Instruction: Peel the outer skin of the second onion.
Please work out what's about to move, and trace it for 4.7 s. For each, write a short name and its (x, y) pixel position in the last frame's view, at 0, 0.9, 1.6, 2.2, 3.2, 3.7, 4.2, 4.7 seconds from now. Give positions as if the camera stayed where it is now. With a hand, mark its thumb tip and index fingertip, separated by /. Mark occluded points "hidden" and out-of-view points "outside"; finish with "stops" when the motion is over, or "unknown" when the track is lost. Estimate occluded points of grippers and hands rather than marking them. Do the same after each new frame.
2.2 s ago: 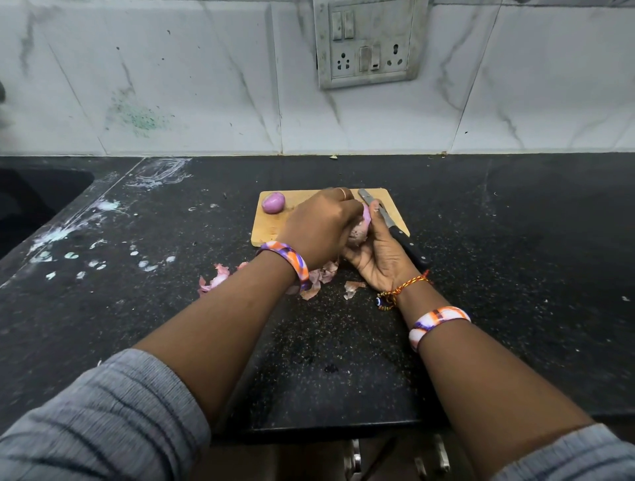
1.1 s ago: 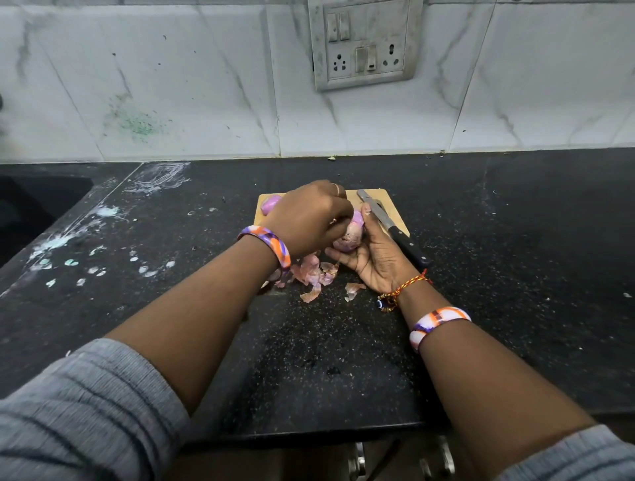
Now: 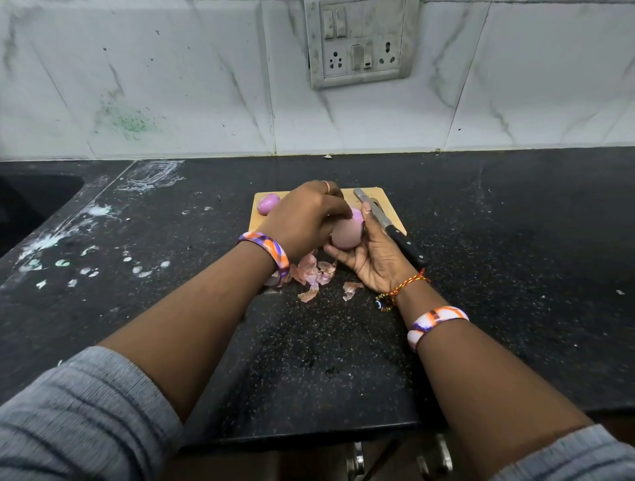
large red onion: (347, 230) (362, 225) (363, 228) (355, 236) (332, 224) (344, 227) (341, 225) (345, 223)
left hand: (336, 216)/(346, 214) (334, 221)/(327, 220) (350, 230)/(351, 215) (332, 217)/(342, 213) (330, 243)/(323, 212) (335, 240)/(329, 219) (334, 238)/(328, 217) (335, 235)/(335, 213)
right hand: (361, 205)/(338, 214) (373, 206)/(344, 211) (371, 210)/(342, 213) (355, 210)/(338, 210) (342, 218)/(338, 204) (337, 243)/(342, 206) (335, 235)/(343, 211) (352, 211)/(349, 210)

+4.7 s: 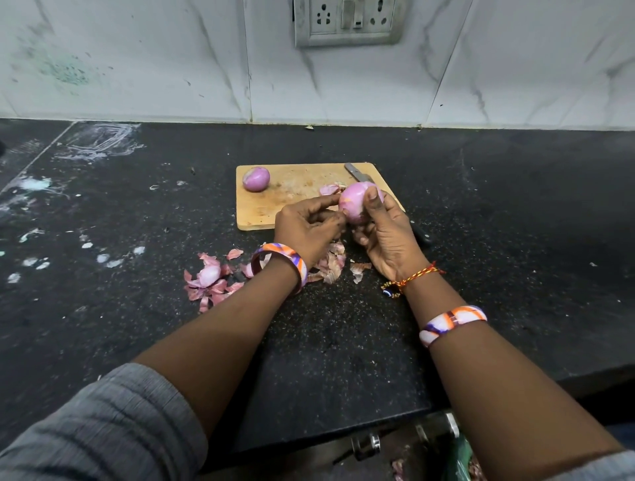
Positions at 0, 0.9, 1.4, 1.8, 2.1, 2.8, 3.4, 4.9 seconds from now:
large red onion: (358, 201) (348, 203) (347, 208) (344, 213) (349, 213) (348, 212) (340, 215) (344, 218)
left hand: (342, 214)/(340, 190) (332, 214)/(336, 215) (332, 217)/(330, 211) (315, 215)/(317, 207) (337, 219)/(334, 203) (323, 220)/(329, 209) (315, 219)/(318, 213) (314, 225)/(326, 217)
right hand: (374, 188)/(356, 187) (349, 202)/(347, 188) (340, 221)/(348, 191) (348, 230)/(350, 196) (342, 227)/(349, 197) (349, 213)/(347, 192) (325, 226)/(330, 203) (329, 231)/(342, 201)

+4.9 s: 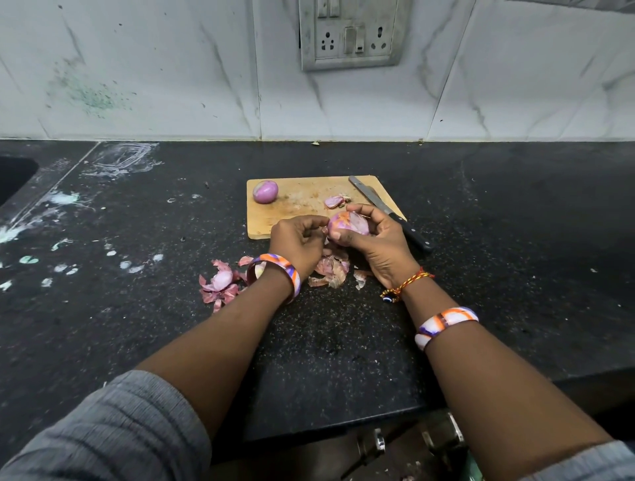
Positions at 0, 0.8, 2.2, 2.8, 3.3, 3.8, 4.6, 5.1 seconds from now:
large red onion: (347, 226) (368, 214) (342, 222) (342, 223) (341, 222) (342, 214) (345, 231) (342, 226)
left hand: (319, 233)/(330, 225) (313, 231)/(328, 228) (331, 241)/(333, 230) (327, 235)/(327, 222) (325, 239)/(322, 228) (310, 222)/(322, 223) (312, 232)/(313, 229) (327, 233)/(325, 224)
right hand: (333, 238)/(345, 210) (374, 205)/(349, 205) (344, 232)/(335, 204) (347, 227)/(338, 201) (344, 238)/(338, 206) (351, 229)/(350, 198) (340, 252)/(339, 211) (334, 246)/(340, 208)

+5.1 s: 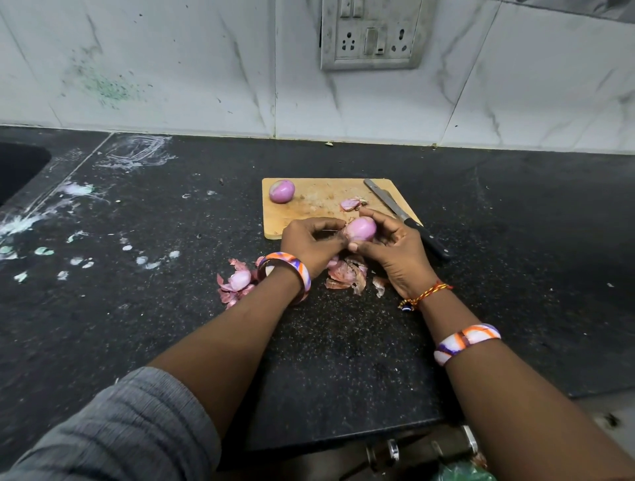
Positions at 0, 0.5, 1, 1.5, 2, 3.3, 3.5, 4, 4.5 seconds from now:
large red onion: (360, 230) (363, 231) (361, 223) (361, 225) (363, 230) (368, 222) (381, 214) (368, 219) (364, 219)
left hand: (345, 237)/(343, 227) (338, 238)/(341, 233) (350, 239)/(343, 214) (347, 238)/(345, 218) (345, 247)/(346, 235) (338, 234)/(340, 231) (353, 241)/(356, 239) (354, 227)/(354, 220) (348, 231)/(349, 232)
right hand: (353, 250)/(359, 212) (355, 255)/(360, 218) (352, 256)/(362, 203) (352, 256)/(358, 207) (354, 262)/(355, 212) (357, 250)/(365, 206) (384, 226)/(377, 198) (359, 247)/(370, 208) (366, 247)/(363, 202)

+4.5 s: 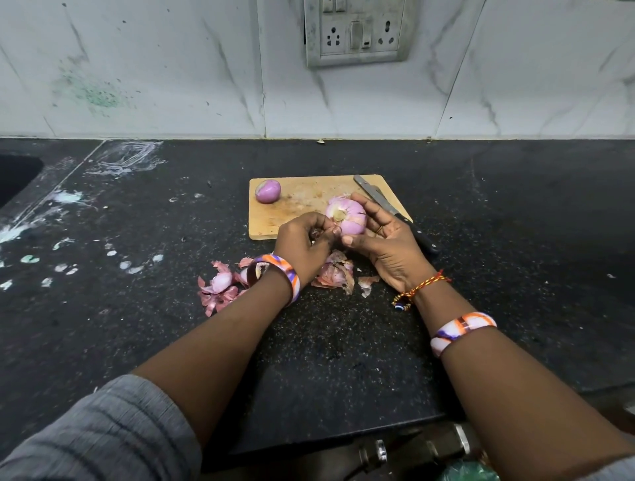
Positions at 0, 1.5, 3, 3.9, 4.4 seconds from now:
large red onion: (346, 216) (374, 222) (368, 227) (373, 220) (374, 224)
left hand: (332, 228)/(333, 230) (373, 215)/(367, 220) (363, 214)/(365, 214) (343, 215)/(345, 215) (371, 215)/(370, 217)
right hand: (347, 244)/(346, 199) (374, 187)/(345, 200) (375, 190)/(353, 204) (391, 184)/(366, 198) (391, 193)/(358, 195)

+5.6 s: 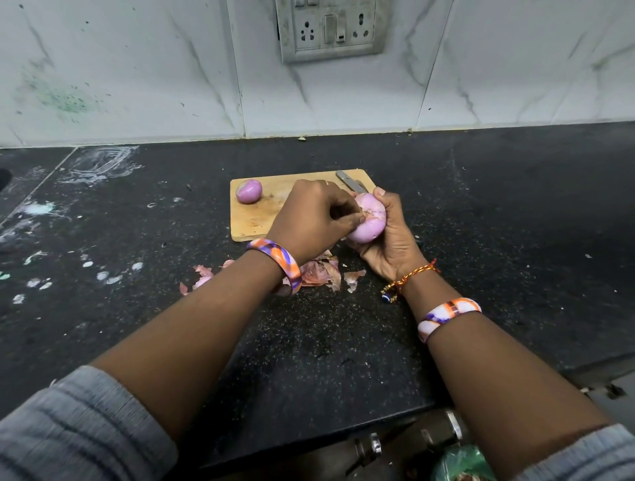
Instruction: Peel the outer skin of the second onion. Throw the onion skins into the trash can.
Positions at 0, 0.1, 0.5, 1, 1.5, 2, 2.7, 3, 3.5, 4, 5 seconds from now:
large red onion: (366, 218) (367, 218) (368, 216) (346, 224) (344, 175) (277, 187) stops
pile of onion skins: (320, 273) (320, 273) (320, 273) (320, 273) (320, 273) (320, 273) (320, 273) (320, 273) (253, 272) (253, 298) (238, 313)
left hand: (360, 212)/(359, 211) (360, 211)/(357, 213) (363, 209)/(349, 206) (317, 255)/(325, 256) (276, 193)/(286, 196) (258, 187)/(267, 191) (283, 212)/(298, 220) (284, 230)/(287, 238) (225, 248)/(196, 250) (219, 239)/(213, 253) (236, 255)/(250, 280)
right hand: (367, 183)/(342, 194) (369, 188)/(339, 194) (366, 182)/(346, 194) (360, 208)/(340, 202) (330, 173)/(335, 177) (263, 201)/(275, 170) (327, 207)/(306, 211) (368, 224)/(353, 225) (274, 252)/(279, 245) (344, 237)/(350, 234) (242, 271)/(242, 264)

